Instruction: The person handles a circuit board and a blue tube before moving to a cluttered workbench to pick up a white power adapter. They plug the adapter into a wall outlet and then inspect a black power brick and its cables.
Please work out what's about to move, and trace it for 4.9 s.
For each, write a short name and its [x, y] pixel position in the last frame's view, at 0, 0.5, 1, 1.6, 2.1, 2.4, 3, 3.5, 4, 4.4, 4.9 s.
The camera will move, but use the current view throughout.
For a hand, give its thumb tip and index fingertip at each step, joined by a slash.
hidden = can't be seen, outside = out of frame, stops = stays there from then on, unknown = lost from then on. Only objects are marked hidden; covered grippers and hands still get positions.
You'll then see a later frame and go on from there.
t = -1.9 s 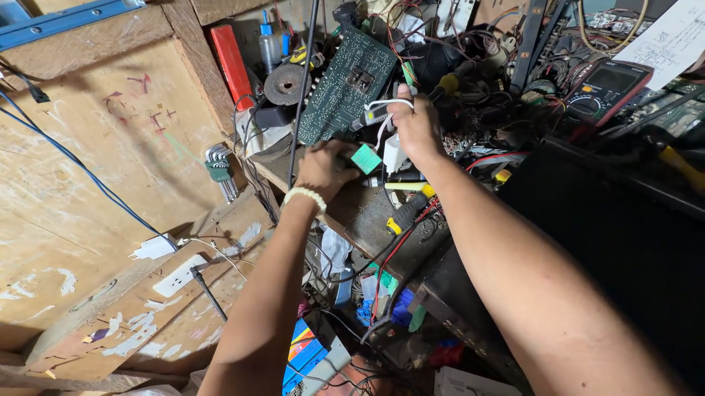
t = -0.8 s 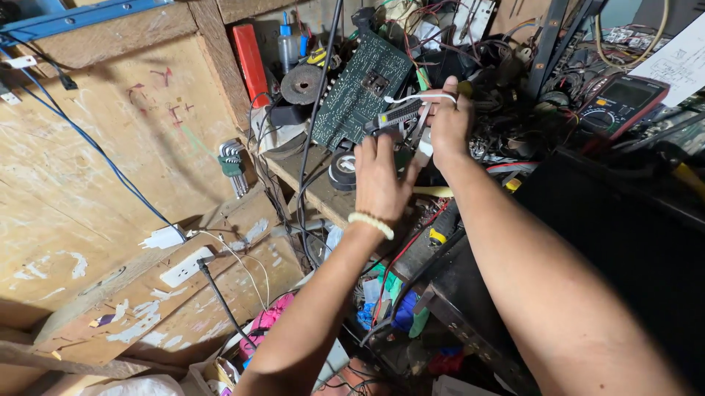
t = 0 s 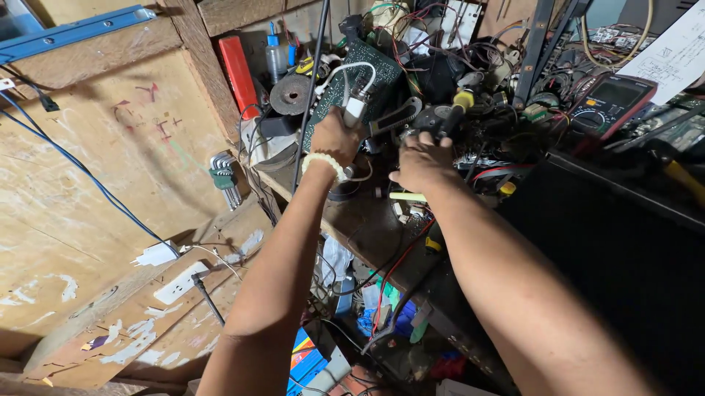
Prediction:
white power adapter with cable: [355, 109] [385, 107] [382, 121] [389, 152] hidden hidden hidden [386, 165] [385, 164] stops
grinding disc with blue label: [292, 95] [292, 95] [292, 95] [292, 95] [292, 95] [292, 95] [322, 122] [349, 147] [373, 209] [356, 212] [390, 220]
left hand: [358, 124]/[343, 117] [389, 121]/[375, 115] [386, 133]/[369, 125] [377, 180]/[354, 157] [354, 190]/[344, 154] [333, 135]/[317, 102] [292, 82]/[289, 77] [324, 143]/[334, 140] [354, 202]/[362, 198] [333, 201]/[334, 195] [354, 157]/[351, 155]
right hand: [393, 179]/[404, 158] [423, 160]/[435, 146] [418, 153]/[434, 123] [393, 155]/[402, 132] [373, 186]/[361, 151] [369, 194]/[353, 149] [374, 184]/[360, 137] [392, 153]/[378, 112] [382, 161]/[374, 145] [379, 162]/[376, 148] [384, 161]/[381, 145]

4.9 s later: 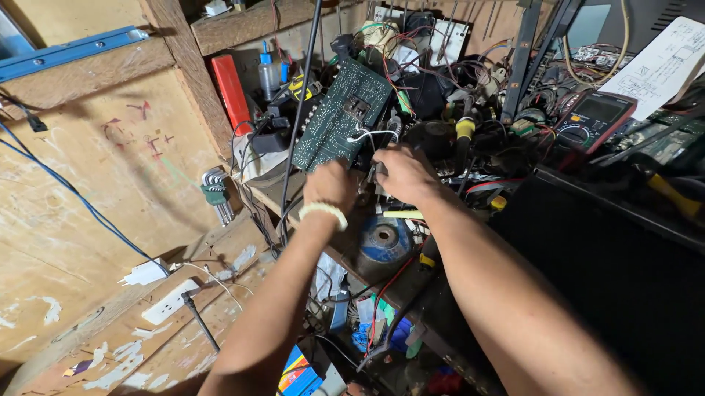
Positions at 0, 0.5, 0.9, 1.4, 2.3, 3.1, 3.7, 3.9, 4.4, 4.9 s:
large dark green circuit board: [343, 114] [350, 106] [351, 106] [346, 76] [372, 120] [356, 133] stops
left hand: [349, 175]/[346, 172] [357, 165]/[324, 104] [362, 166]/[332, 103] [342, 117]/[314, 74] [362, 176]/[345, 123] [294, 182]/[276, 164] [294, 144]/[258, 111] [288, 138]/[261, 131] [268, 155]/[246, 129] [291, 147]/[263, 134]
right hand: [378, 178]/[376, 162] [374, 183]/[369, 160] [372, 185]/[368, 159] [371, 187]/[367, 163] [372, 182]/[371, 144] [353, 217]/[340, 144] [358, 209]/[349, 143] [359, 209]/[348, 146] [361, 206]/[351, 149] [360, 207]/[349, 152]

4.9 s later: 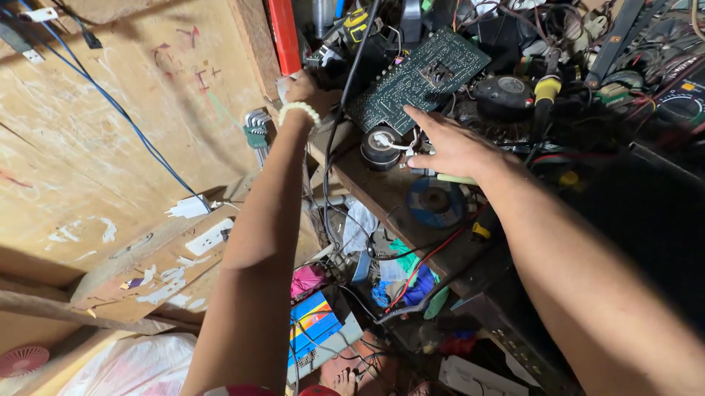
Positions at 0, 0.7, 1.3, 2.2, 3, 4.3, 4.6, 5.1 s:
blue power inverter: [312, 327] [312, 327] [312, 327] [312, 327] [271, 267] [286, 272] [294, 279] [299, 288]
left hand: [338, 95]/[310, 77] [345, 162]/[317, 138] [325, 277]/[308, 252] [302, 356]/[284, 342] [292, 339]/[272, 338] [334, 318]/[325, 298] [333, 324]/[326, 302] [386, 377]/[383, 353]
right hand: [413, 166]/[408, 104] [386, 187]/[368, 130] [312, 242]/[293, 201] [323, 346]/[326, 315] [328, 318]/[341, 298] [369, 243]/[370, 242] [349, 330]/[342, 334] [433, 262]/[435, 248]

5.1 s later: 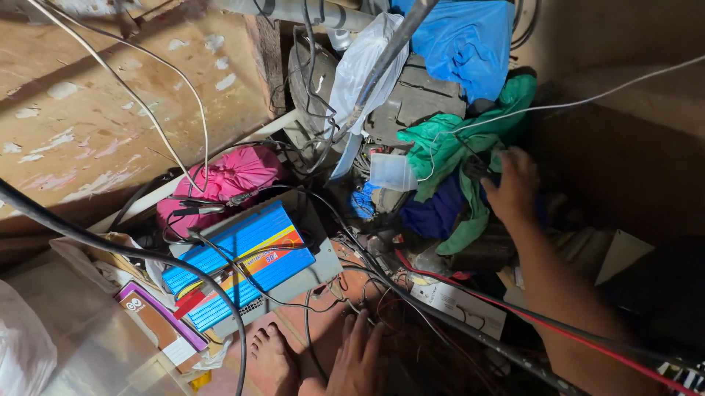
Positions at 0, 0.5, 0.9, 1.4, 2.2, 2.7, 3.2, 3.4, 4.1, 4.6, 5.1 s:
bunch of green cloth: [457, 148] [455, 145] [488, 92] [345, 217] [327, 250] [331, 240] [327, 262] [287, 279] [235, 308] [257, 333] [264, 344]
small dark gray object: [476, 168] [476, 168] [476, 168] [476, 168] [476, 168] [476, 168] [476, 168] [438, 189] hidden hidden hidden
left hand: [383, 359]/[379, 321] [376, 356]/[371, 326] [364, 326]/[356, 297] [353, 261]/[356, 245] [351, 277]/[347, 262] [398, 261]/[388, 242] [346, 273]/[332, 253] [296, 291]/[285, 263] [237, 325]/[227, 296] outside/[278, 356] [278, 389]/[265, 362]
right hand: [482, 182]/[494, 159] [469, 161]/[467, 155] [522, 75]/[525, 71] [400, 223]/[394, 217] [472, 179]/[477, 167] [391, 270]/[383, 253] [462, 229]/[462, 221] [461, 220]/[459, 209] [454, 234]/[452, 234] [351, 321]/[325, 303] [296, 361]/[291, 337]

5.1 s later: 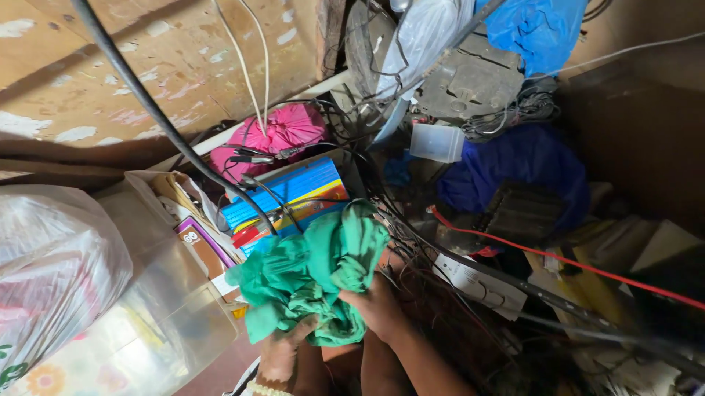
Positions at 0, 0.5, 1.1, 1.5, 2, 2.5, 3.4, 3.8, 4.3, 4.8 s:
bunch of green cloth: [308, 275] [301, 269] [353, 291] [328, 271] [284, 131] [260, 147] [259, 137] stops
black plastic bubble-wrap package: [685, 283] [685, 283] [685, 283] [685, 283] [685, 283] [685, 283] [685, 283] [685, 283] [698, 283] [586, 294]
left hand: [317, 316]/[305, 293] [314, 284]/[301, 260] [362, 327]/[344, 267] [328, 307]/[311, 254] [309, 130]/[317, 110] [309, 146]/[291, 151] [394, 215]/[384, 190] [449, 289]/[441, 249] [438, 299]/[430, 265] [442, 314]/[431, 288]
right hand: [337, 292]/[332, 273] [324, 327]/[321, 300] [358, 296]/[358, 268] [349, 291]/[357, 239] [369, 262]/[380, 227] [354, 275]/[360, 246] [461, 250]/[456, 248] [570, 233]/[573, 241] outside/[696, 227] [653, 355]/[647, 337]

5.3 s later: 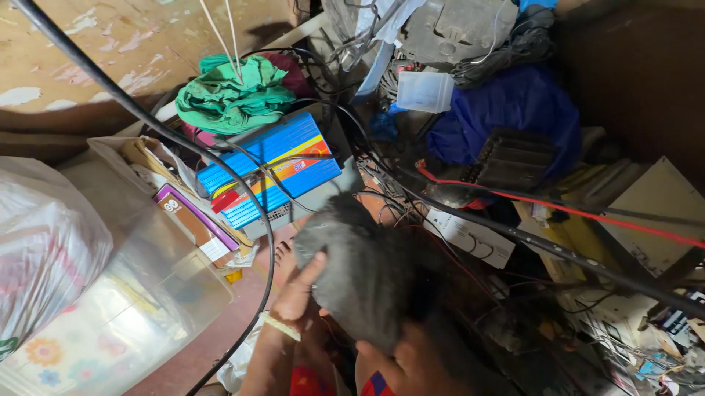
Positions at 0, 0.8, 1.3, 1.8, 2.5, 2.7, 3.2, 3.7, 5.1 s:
black plastic bubble-wrap package: [355, 273] [299, 185] [304, 181] [301, 197] [390, 256] [466, 285] [669, 236] [689, 220] hidden
left hand: [321, 257]/[324, 241] [262, 206]/[271, 182] [259, 194]/[259, 167] [259, 207]/[274, 189] [353, 244]/[360, 235] [430, 275]/[415, 251] [578, 286]/[551, 234] [516, 283]/[497, 256] [330, 303]/[303, 257]
right hand: [366, 350]/[363, 325] [326, 237]/[376, 154] [345, 239]/[389, 150] [338, 237]/[359, 162] [414, 303]/[441, 242] [492, 313]/[488, 291] outside/[693, 249] outside/[691, 226] [337, 313]/[324, 262]

